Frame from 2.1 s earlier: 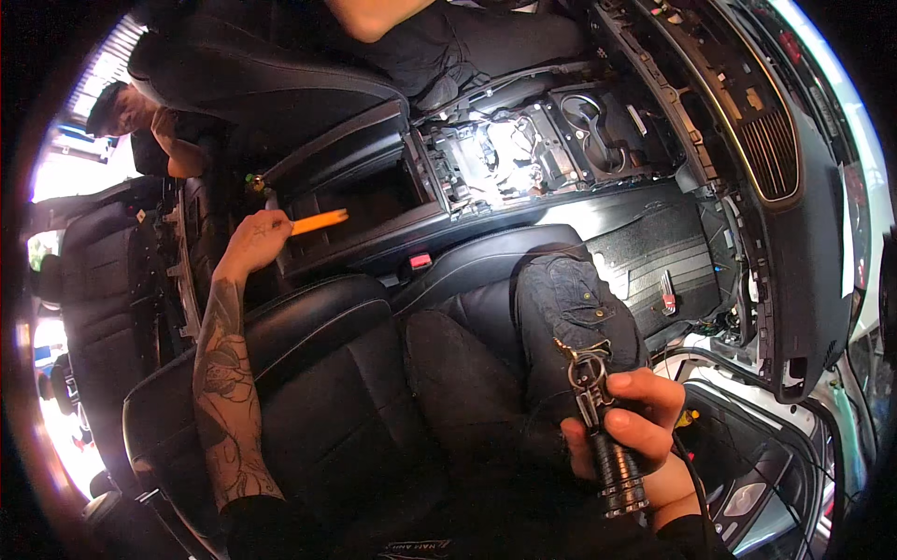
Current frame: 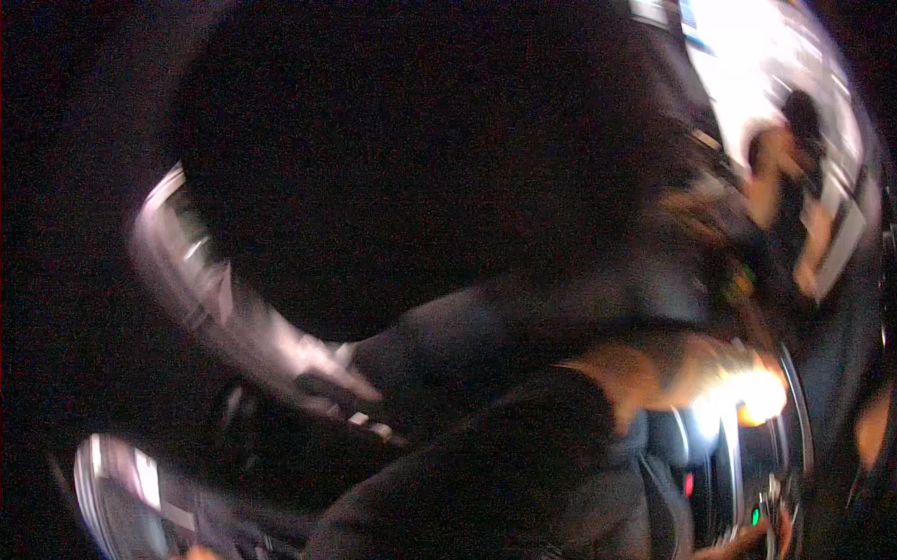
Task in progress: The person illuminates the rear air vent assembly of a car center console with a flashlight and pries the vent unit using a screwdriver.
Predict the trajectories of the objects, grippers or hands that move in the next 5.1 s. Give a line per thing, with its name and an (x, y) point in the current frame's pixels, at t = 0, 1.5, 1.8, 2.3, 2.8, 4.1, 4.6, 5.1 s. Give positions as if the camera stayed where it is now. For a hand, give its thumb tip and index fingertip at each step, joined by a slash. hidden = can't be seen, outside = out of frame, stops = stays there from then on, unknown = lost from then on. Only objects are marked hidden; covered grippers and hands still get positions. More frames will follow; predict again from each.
orange plastic pry tool: (750, 413) (734, 396) (739, 399) (737, 402) (741, 405) (722, 399) (739, 401) (732, 397)
black metal flashlight: (757, 515) hidden hidden hidden hidden hidden outside outside
left hand: (751, 347)/(745, 364) (746, 392)/(746, 391) (749, 395)/(747, 391) (743, 398)/(742, 393) (754, 398)/(748, 394) (728, 395)/(725, 385) (730, 380)/(725, 371) (730, 378)/(727, 370)
right hand: (730, 513)/(766, 520) (600, 490)/(639, 469) (596, 493)/(635, 471) (591, 493)/(632, 469) (577, 498)/(612, 469) (520, 517)/(533, 478) outside outside

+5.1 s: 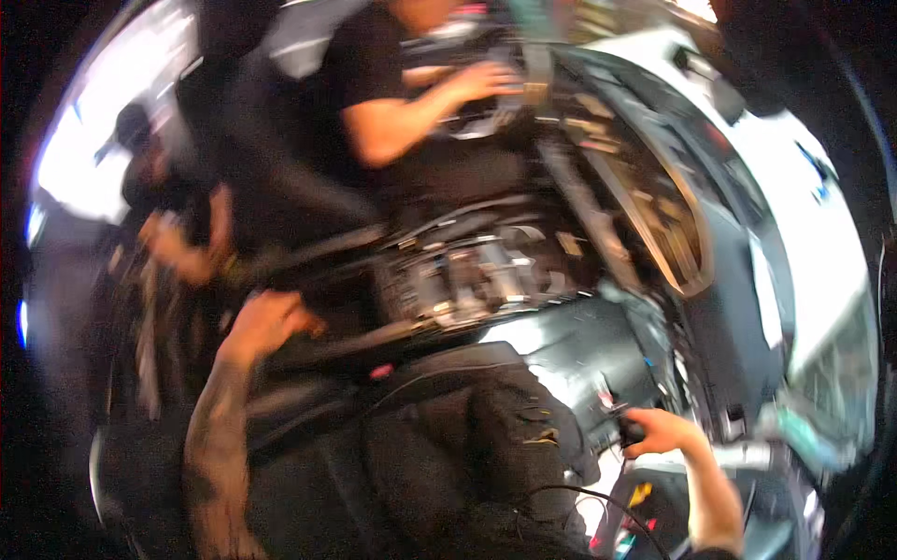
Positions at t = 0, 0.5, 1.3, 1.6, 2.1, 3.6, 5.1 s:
orange plastic pry tool: (311, 325) (320, 303) (493, 309) (618, 345) (618, 348) hidden hidden
black metal flashlight: (629, 431) (511, 393) (528, 448) (500, 456) (504, 409) (200, 352) (255, 381)
black-handled screwdriver: hidden hidden hidden hidden hidden (195, 284) (262, 342)
left hand: (306, 312)/(300, 311) (328, 295)/(327, 291) (418, 298)/(423, 300) (595, 343)/(593, 342) (510, 418)/(511, 382) (205, 374)/(198, 353) (251, 389)/(241, 384)
right hand: (629, 460)/(623, 434) (505, 391)/(506, 376) (517, 449)/(519, 421) (507, 458)/(497, 447) (496, 440)/(506, 401) (183, 287)/(191, 290) (255, 325)/(255, 332)

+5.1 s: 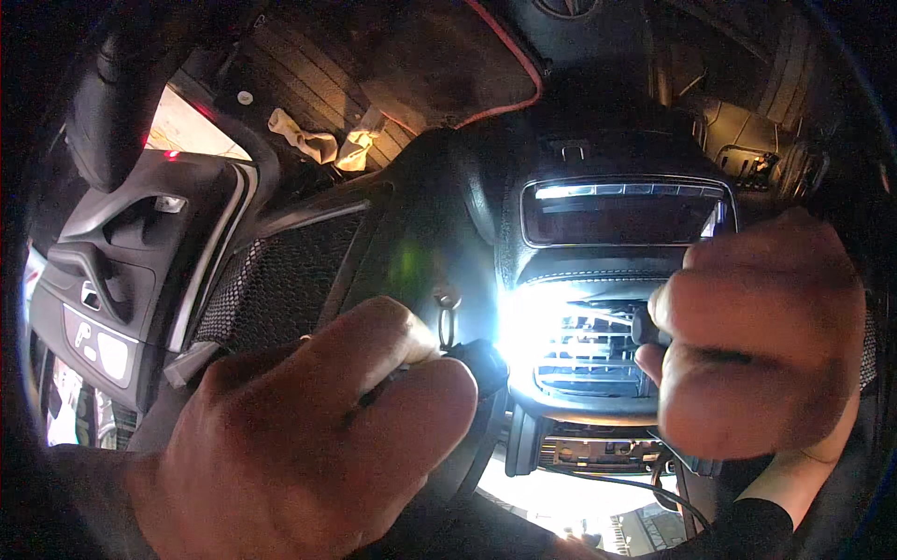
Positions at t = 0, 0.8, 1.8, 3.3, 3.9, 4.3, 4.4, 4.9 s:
black metal flashlight: (462, 371) (457, 379) (460, 361) (450, 367) (458, 350) (487, 331) (504, 349) (556, 416)
black-handled screwdriver: (634, 322) (626, 335) (660, 358) (634, 323) (632, 285) (628, 282) hidden hidden
left hand: (426, 437)/(424, 418) (417, 460)/(497, 349) (465, 419)/(521, 328) (423, 405)/(499, 329) (434, 407)/(489, 325) (481, 378)/(543, 299) (487, 396)/(544, 313) (558, 449)/(555, 346)
right hand: (685, 374)/(687, 309) (662, 420)/(673, 371) (653, 409)/(674, 413) (651, 353)/(667, 329) (650, 338)/(665, 302) (651, 322)/(664, 298) (658, 326)/(667, 301) (647, 326)/(651, 291)

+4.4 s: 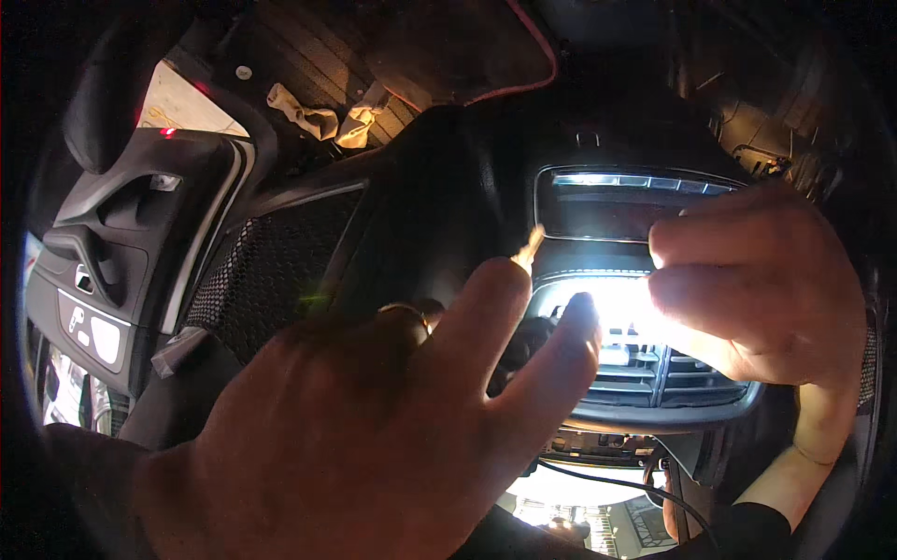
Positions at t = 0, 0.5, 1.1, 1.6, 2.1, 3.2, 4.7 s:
black metal flashlight: (516, 350) (567, 422) (536, 292) (425, 234) (448, 235) (470, 263) (427, 229)
black-handled screwdriver: hidden hidden hidden (619, 288) (617, 291) (622, 306) (729, 292)
left hand: (495, 400)/(561, 313) (566, 455)/(570, 348) (448, 404)/(478, 353) (511, 335)/(519, 318) (530, 346)/(526, 333) (533, 358)/(531, 342) (529, 316)/(523, 295)
right hand: (674, 329)/(687, 305) (668, 331)/(675, 295) (654, 316)/(679, 301) (648, 321)/(684, 299) (653, 311)/(687, 296) (650, 316)/(694, 297) (776, 280)/(809, 255)

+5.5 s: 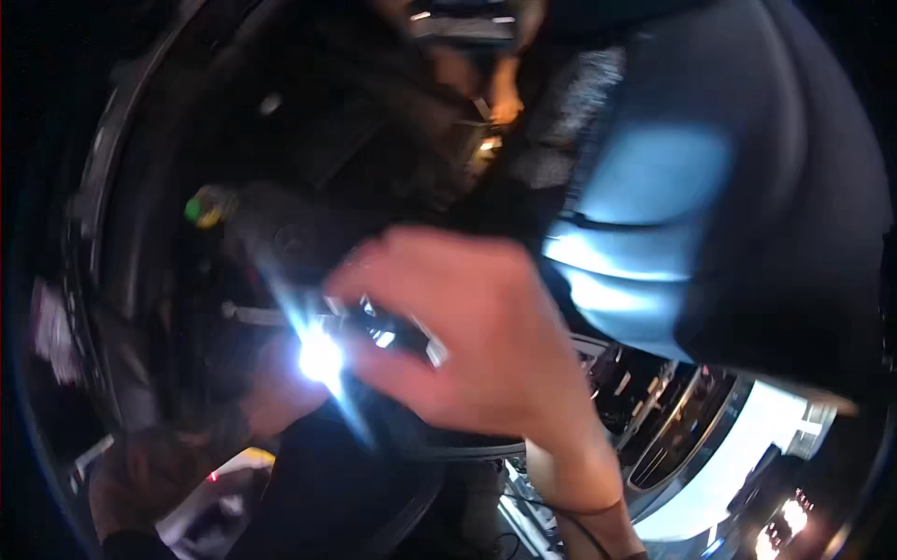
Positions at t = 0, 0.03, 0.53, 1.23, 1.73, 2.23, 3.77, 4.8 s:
black metal flashlight: (314, 358) (330, 345) (289, 370) (199, 414) (183, 416) (205, 393) (209, 384) hidden
black-handled screwdriver: (385, 329) (457, 358) (580, 490) hidden outside (845, 249) hidden hidden
left hand: (350, 361)/(346, 361) (358, 355)/(354, 355) (306, 397)/(298, 387) (217, 429)/(203, 419) (207, 426)/(200, 389) (230, 419)/(217, 382) (221, 398)/(214, 366) (700, 405)/(701, 397)
right hand: (366, 309)/(380, 273) (423, 356)/(434, 320) (570, 500)/(584, 480) unknown

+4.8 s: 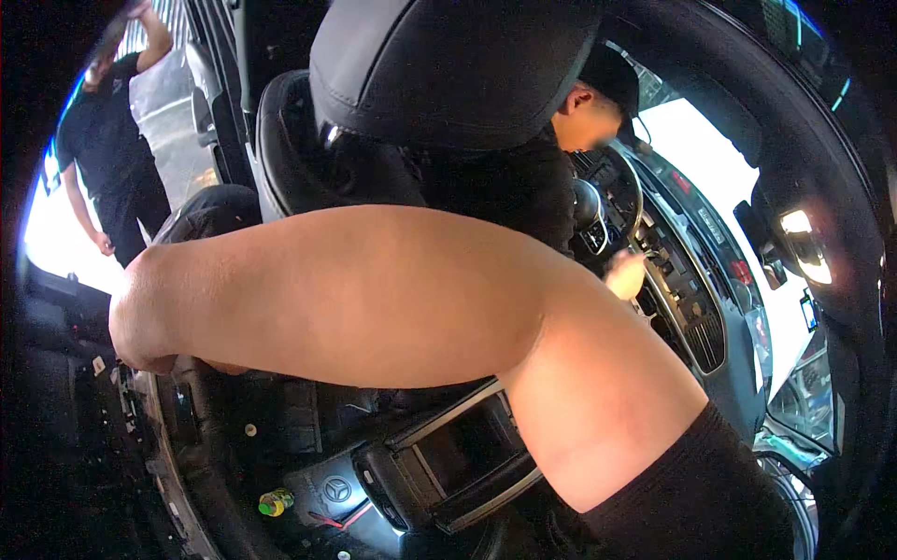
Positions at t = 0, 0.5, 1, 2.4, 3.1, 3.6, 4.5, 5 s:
black-handled screwdriver: hidden hidden hidden hidden (308, 229) (314, 235) (321, 218) (324, 211)
left hand: (700, 320)/(696, 315) (358, 536)/(334, 525) (359, 531)/(335, 517) (360, 528)/(338, 511) (364, 531)/(347, 519) (365, 533)/(349, 517) (366, 528)/(351, 517) (358, 532)/(350, 531)
right hand: (270, 243)/(270, 230) (253, 260)/(245, 251) (273, 254)/(256, 245) (521, 334)/(447, 284) (326, 222)/(326, 213) (327, 218)/(322, 211) (347, 202)/(332, 193) (344, 201)/(323, 200)

